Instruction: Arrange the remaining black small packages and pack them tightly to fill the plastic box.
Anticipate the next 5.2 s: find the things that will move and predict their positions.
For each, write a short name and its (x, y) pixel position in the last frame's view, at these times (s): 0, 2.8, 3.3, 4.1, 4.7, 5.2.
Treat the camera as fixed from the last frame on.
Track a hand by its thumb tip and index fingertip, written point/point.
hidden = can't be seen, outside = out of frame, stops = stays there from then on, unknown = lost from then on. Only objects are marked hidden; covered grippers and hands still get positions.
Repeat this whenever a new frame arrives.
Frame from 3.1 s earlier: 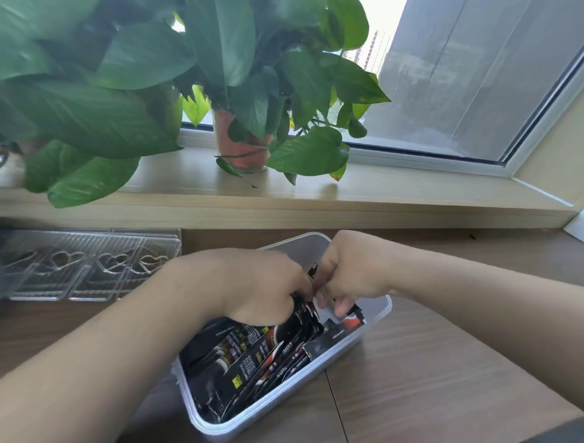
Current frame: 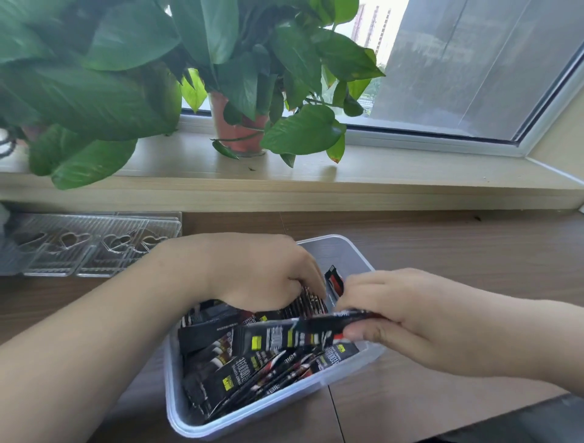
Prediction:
bundle of black coffee sachets: (306, 331) (273, 244) (258, 273) (246, 252) (242, 282) (232, 273)
left hand: (294, 280)/(327, 298) (263, 275)/(319, 237) (239, 232)/(275, 248) (262, 266)/(243, 241) (252, 256)/(138, 156) (235, 253)/(221, 238)
right hand: (334, 322)/(333, 330) (269, 253)/(256, 257) (290, 221)/(251, 233) (287, 216)/(282, 294) (262, 255)/(242, 293) (274, 245)/(227, 250)

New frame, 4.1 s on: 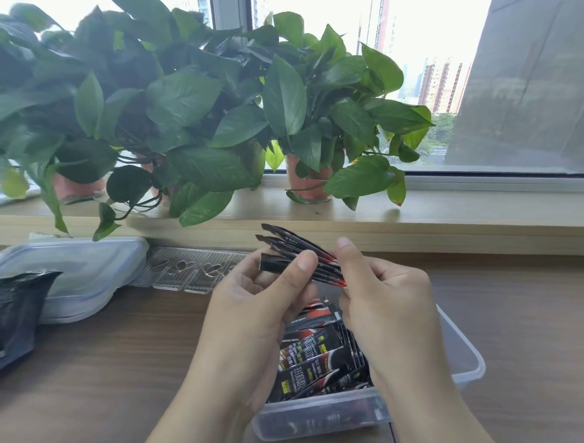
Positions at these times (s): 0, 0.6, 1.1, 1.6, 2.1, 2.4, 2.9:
bundle of black coffee sachets: (306, 258) (302, 283) (295, 276) (244, 262) (240, 267) (250, 268) (299, 306)
small bunch of black coffee sachets: (310, 370) (310, 370) (310, 370) (292, 371) (297, 330) (359, 261) (354, 270)
left hand: (316, 264)/(304, 250) (310, 262)/(240, 193) (297, 256)/(288, 250) (233, 235)/(228, 242) (233, 242)/(227, 245) (245, 244)/(237, 247) (299, 275)/(294, 273)
right hand: (338, 235)/(332, 290) (317, 262)/(302, 291) (328, 258)/(292, 260) (296, 358)/(285, 328) (299, 339)/(294, 325) (358, 257)/(351, 269) (356, 260)/(343, 266)

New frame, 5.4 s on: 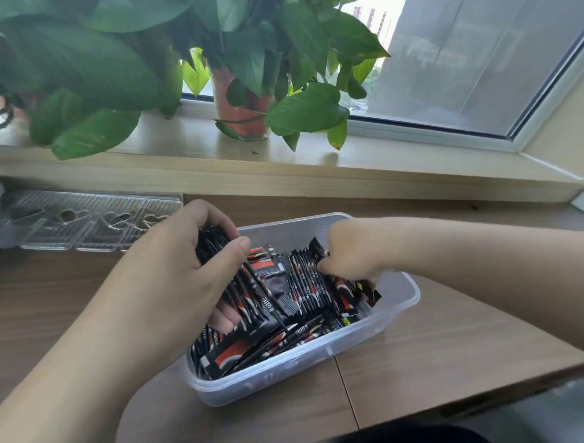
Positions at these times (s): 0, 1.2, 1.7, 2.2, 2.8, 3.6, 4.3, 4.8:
bundle of black coffee sachets: (237, 283) (240, 284) (241, 285) (241, 284) (241, 284) (240, 285) (239, 285) (241, 250)
small bunch of black coffee sachets: (345, 285) (334, 283) (333, 282) (333, 284) (336, 286) (341, 284) (346, 280) hidden
left hand: (248, 233)/(238, 240) (249, 235)/(241, 242) (249, 235)/(241, 242) (249, 237)/(241, 244) (250, 238)/(242, 244) (248, 237)/(240, 244) (250, 235)/(241, 243) (253, 218)/(245, 217)
right hand: (321, 264)/(345, 271) (313, 274)/(329, 269) (320, 267)/(335, 268) (328, 275)/(332, 272) (324, 265)/(326, 262) (323, 271)/(339, 271) (346, 242)/(335, 242) (251, 256)/(253, 256)

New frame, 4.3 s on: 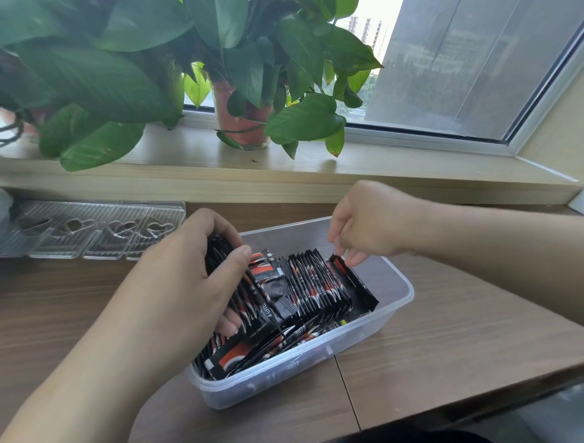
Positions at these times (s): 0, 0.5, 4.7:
bundle of black coffee sachets: (241, 289) (242, 255) (234, 268)
left hand: (250, 240)/(242, 248) (253, 224)/(246, 223) (239, 235)/(241, 231)
right hand: (344, 246)/(333, 247) (252, 261)/(254, 261) unknown

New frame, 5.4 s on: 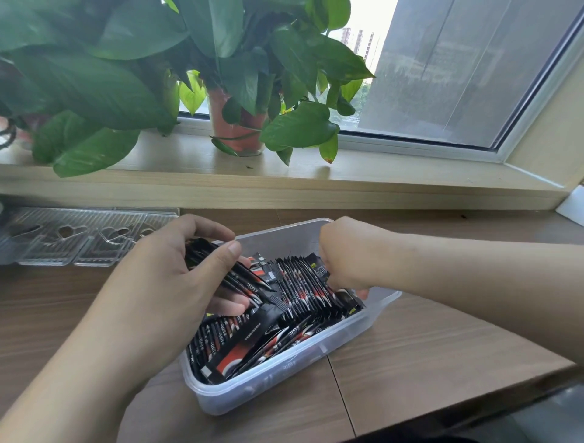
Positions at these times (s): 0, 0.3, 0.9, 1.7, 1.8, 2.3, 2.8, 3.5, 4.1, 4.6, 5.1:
bundle of black coffee sachets: (233, 272) (233, 272) (233, 274) (237, 273) (237, 275) (236, 277) (237, 278) (238, 276) (250, 257) (302, 236) (332, 264)
few black coffee sachets: hidden (336, 287) (344, 289) (349, 291) (347, 279) (342, 279) (336, 277) (341, 281) hidden hidden hidden
left hand: (236, 239)/(237, 236) (236, 241)/(238, 239) (235, 241)/(237, 239) (237, 241)/(237, 239) (237, 241)/(239, 240) (238, 241)/(240, 241) (239, 242)/(244, 240) (239, 241)/(242, 241) (251, 231)/(254, 242) (245, 192)/(249, 209) (247, 256)/(250, 235)

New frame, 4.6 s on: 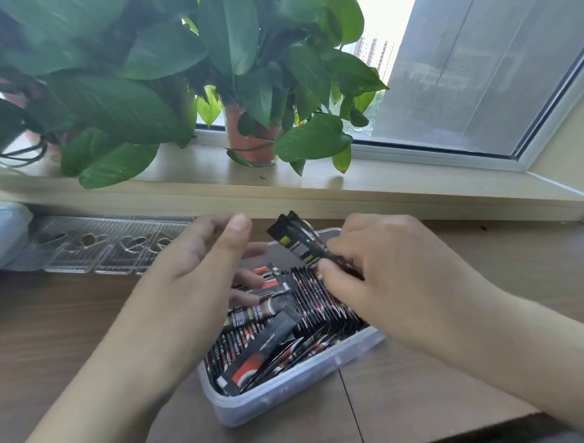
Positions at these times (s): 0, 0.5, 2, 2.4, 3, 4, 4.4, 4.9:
bundle of black coffee sachets: (315, 248) (345, 277) (352, 294) (351, 294) (349, 293) (354, 299) stops
single black coffee sachet: hidden hidden hidden hidden (347, 275) (351, 266) (386, 263) (359, 314)
left hand: (259, 206)/(262, 222) (259, 267)/(263, 246) (258, 269)/(265, 246) (256, 266)/(264, 248) (254, 267)/(261, 248) (252, 320)/(262, 265) (244, 354)/(291, 273) (263, 353)/(279, 299)
right hand: (323, 254)/(353, 282) (367, 273)/(374, 279) (347, 284)/(359, 295) unknown

